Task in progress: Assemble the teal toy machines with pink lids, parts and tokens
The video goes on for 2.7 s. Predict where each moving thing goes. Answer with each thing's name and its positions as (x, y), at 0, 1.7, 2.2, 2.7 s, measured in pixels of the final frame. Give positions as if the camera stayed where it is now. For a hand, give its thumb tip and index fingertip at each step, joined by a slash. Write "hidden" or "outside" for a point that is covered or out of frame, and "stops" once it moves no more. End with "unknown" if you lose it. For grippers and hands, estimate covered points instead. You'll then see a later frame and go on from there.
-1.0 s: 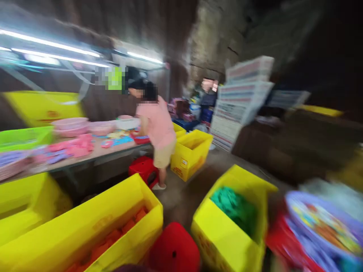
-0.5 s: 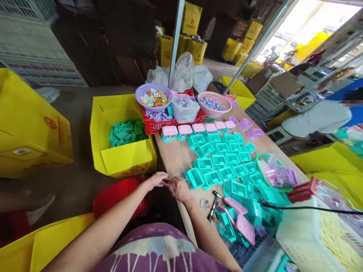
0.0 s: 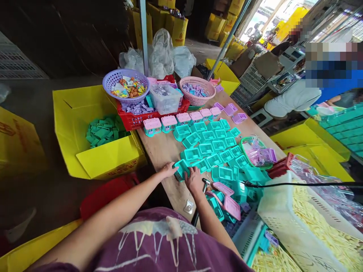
teal toy machine without lid: (181, 169) (171, 152) stops
left hand: (178, 167)/(176, 165) (90, 188)/(104, 188) (13, 199)/(26, 196) (82, 201)/(82, 198)

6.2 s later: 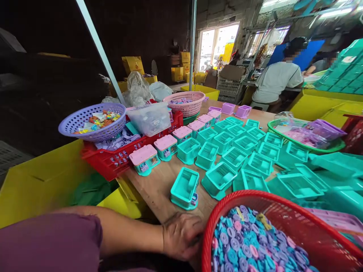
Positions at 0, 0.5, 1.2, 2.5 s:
teal toy machine without lid: (185, 188) (185, 188) (185, 190) (182, 203)
left hand: (200, 250)/(203, 237) (201, 248)/(207, 239) (190, 193)/(190, 179) (224, 225)/(235, 222)

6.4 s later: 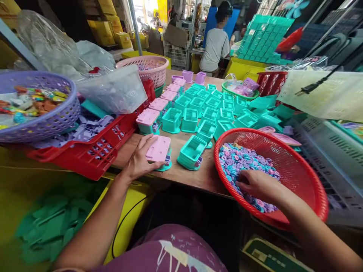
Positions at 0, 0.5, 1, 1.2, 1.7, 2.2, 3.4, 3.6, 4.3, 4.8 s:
teal toy machine with pink lid: (159, 152) (159, 150) (147, 149) (130, 149) (119, 148) (107, 145) (100, 143) (101, 143) (102, 143) (107, 142)
left hand: (164, 161)/(158, 137) (163, 160)/(162, 139) (151, 151)/(150, 139) (142, 151)/(138, 139) (144, 155)/(135, 141) (136, 150)/(128, 138) (133, 149)/(125, 136) (133, 149)/(125, 137) (133, 149)/(126, 136) (136, 148)/(127, 137)
right hand: (240, 182)/(244, 185) (243, 173)/(247, 177) (210, 172)/(210, 170) (170, 171)/(167, 174) (167, 167)/(166, 170) (159, 165)/(160, 165) (149, 158)/(148, 156) (150, 158)/(147, 156) (151, 159)/(145, 156) (147, 157)/(142, 154)

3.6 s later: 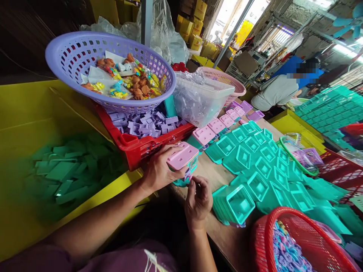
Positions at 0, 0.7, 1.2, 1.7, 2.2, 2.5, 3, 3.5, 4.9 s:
teal toy machine with pink lid: (184, 161) (184, 161) (186, 162) (181, 158) (189, 164) (176, 169) stops
teal toy machine with pink lid: (203, 138) (203, 138) (203, 138) (203, 138) (203, 138) (205, 138) (210, 160) (209, 164) (217, 187)
left hand: (185, 166)/(185, 149) (185, 166)/(186, 149) (188, 167)/(187, 150) (183, 165)/(184, 149) (194, 168)/(189, 147) (208, 146)/(199, 130) (224, 169)/(208, 147) (215, 182)/(213, 150) (223, 195)/(211, 179)
right hand: (192, 183)/(191, 179) (192, 184)/(192, 180) (192, 182)/(192, 178) (189, 180)/(185, 177) (192, 186)/(190, 180) (208, 199)/(205, 194) (202, 191)/(220, 178) (242, 251)/(237, 233) outside/(318, 271)

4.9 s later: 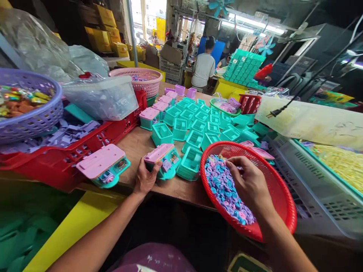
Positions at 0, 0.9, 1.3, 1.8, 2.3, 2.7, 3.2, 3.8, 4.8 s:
teal toy machine with pink lid: (163, 159) (157, 164) (158, 166) (158, 160) (147, 153) (135, 135) (132, 135) stops
teal toy machine with pink lid: (150, 117) (150, 117) (150, 117) (150, 117) (150, 117) (150, 117) (151, 113) (161, 100) (168, 163)
left hand: (160, 161)/(153, 156) (156, 167)/(148, 162) (160, 170)/(150, 161) (160, 168)/(152, 150) (155, 162)/(147, 146) (140, 144)/(142, 133) (156, 118)/(148, 111) (165, 109)/(156, 93) (171, 169)/(168, 150)
right hand: (222, 165)/(221, 166) (166, 175)/(163, 173) (168, 176)/(164, 175) (166, 177)/(163, 174) (162, 163)/(159, 164) (148, 148)/(144, 146) (150, 148)/(156, 137) (148, 146)/(157, 137) (255, 190)/(249, 188)

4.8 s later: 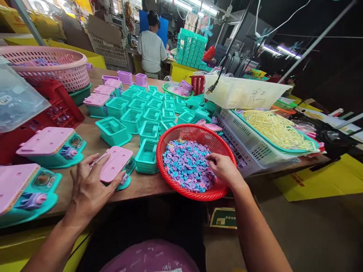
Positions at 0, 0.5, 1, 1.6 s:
teal toy machine with pink lid: (117, 166) (99, 165) stops
left hand: (123, 172)/(111, 152) (102, 173)/(89, 157) (102, 174)/(88, 159) (96, 167)/(86, 156)
right hand: (209, 162)/(205, 162) (127, 183)/(123, 185) (125, 183)/(126, 188) (117, 178)/(116, 180)

